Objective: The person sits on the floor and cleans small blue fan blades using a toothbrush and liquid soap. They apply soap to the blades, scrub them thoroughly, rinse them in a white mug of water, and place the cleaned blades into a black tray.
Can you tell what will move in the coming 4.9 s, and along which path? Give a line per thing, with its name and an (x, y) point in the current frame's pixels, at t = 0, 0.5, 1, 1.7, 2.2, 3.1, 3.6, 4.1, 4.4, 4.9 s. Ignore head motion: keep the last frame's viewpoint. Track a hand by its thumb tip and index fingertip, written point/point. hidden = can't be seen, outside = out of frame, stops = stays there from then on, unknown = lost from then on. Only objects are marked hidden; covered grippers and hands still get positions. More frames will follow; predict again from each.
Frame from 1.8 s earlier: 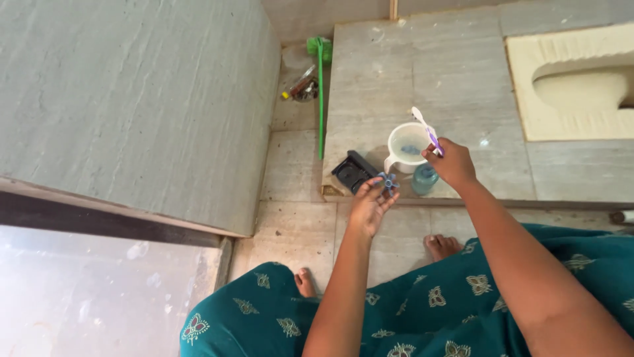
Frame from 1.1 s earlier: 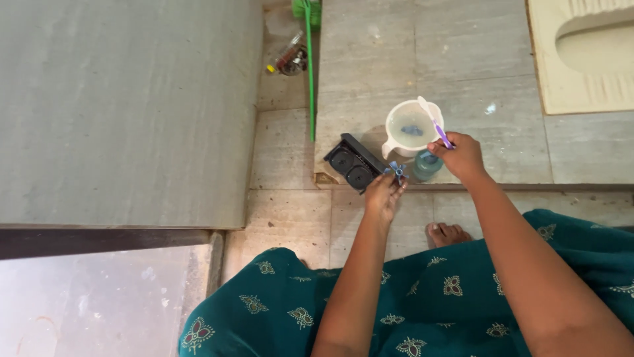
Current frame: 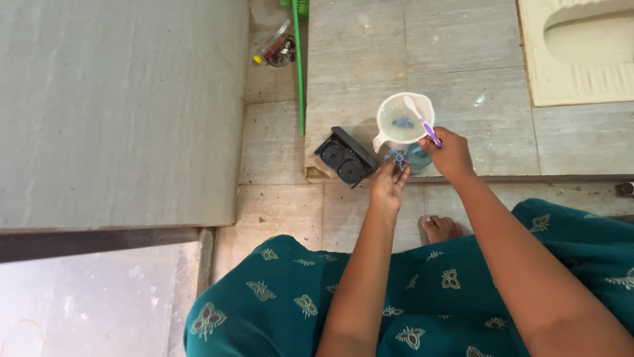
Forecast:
white and purple toothbrush: (425, 123) (392, 115) (341, 143) (318, 151) (325, 151) (338, 130) (340, 134) (358, 113) (338, 137) (339, 139)
small blue fan blade: (398, 158) (351, 149) (291, 153) (268, 160) (274, 164) (299, 165) (308, 162) (309, 163) (302, 163) (289, 162)
left hand: (391, 160)/(396, 158) (337, 138)/(356, 135) (272, 138)/(290, 139) (244, 149)/(271, 147) (252, 151)/(277, 152) (276, 147)/(314, 152) (293, 146)/(324, 148) (291, 148)/(319, 148) (280, 146)/(317, 139) (270, 151)/(304, 147)
right hand: (420, 139)/(425, 139) (402, 116)/(403, 115) (346, 148)/(353, 147) (323, 157)/(328, 150) (332, 156)/(335, 150) (335, 128)/(348, 126) (340, 123)/(349, 130) (356, 108)/(370, 109) (337, 132)/(351, 137) (331, 137)/(350, 140)

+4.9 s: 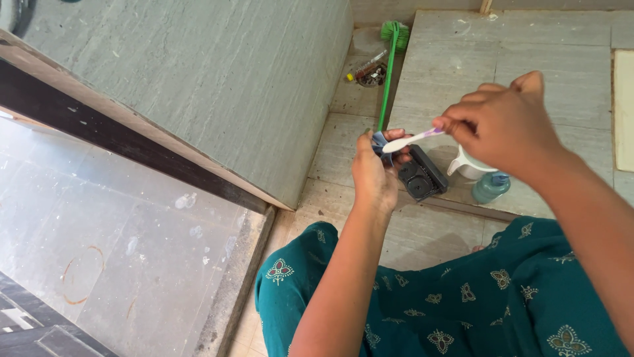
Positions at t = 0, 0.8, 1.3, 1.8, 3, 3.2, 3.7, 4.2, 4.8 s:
white and purple toothbrush: (440, 130) (408, 138) (406, 154) (399, 160) (389, 168) (396, 155) (400, 164) (399, 142) (410, 150)
small blue fan blade: (382, 146) (378, 148) (373, 147) (364, 145) (362, 141) (365, 143) (368, 141) (364, 136) (362, 140)
left hand: (368, 133)/(400, 135) (340, 130)/(382, 135) (338, 128)/(378, 133) (334, 128)/(363, 126) (331, 127)/(357, 121) (337, 133)/(358, 125) (338, 131)/(358, 133) (350, 121)/(367, 119) (345, 129)/(362, 124)
right hand: (436, 125)/(447, 133) (417, 136)/(430, 142) (411, 161)/(423, 165) (404, 168)/(422, 175) (391, 172)/(409, 184) (390, 158)/(408, 171) (393, 160)/(400, 186) (400, 147)/(410, 152) (412, 158)/(418, 166)

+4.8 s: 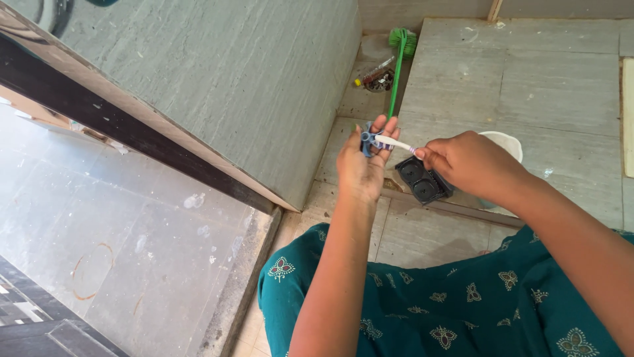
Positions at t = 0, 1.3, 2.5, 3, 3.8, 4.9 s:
white and purple toothbrush: (417, 151) (429, 150) (425, 150) (394, 174) (419, 149) (418, 147)
small blue fan blade: (369, 140) (380, 154) (379, 161) (365, 152) (372, 151) (364, 148)
left hand: (353, 129)/(370, 125) (372, 129)/(387, 142) (374, 142)/(395, 141) (349, 131)/(373, 128) (361, 126)/(385, 126) (351, 127)/(371, 124)
right hand: (419, 159)/(424, 167) (437, 151)/(434, 154) (428, 154)/(426, 148) (397, 172)/(396, 195) (425, 153)/(428, 155) (422, 155)/(432, 159)

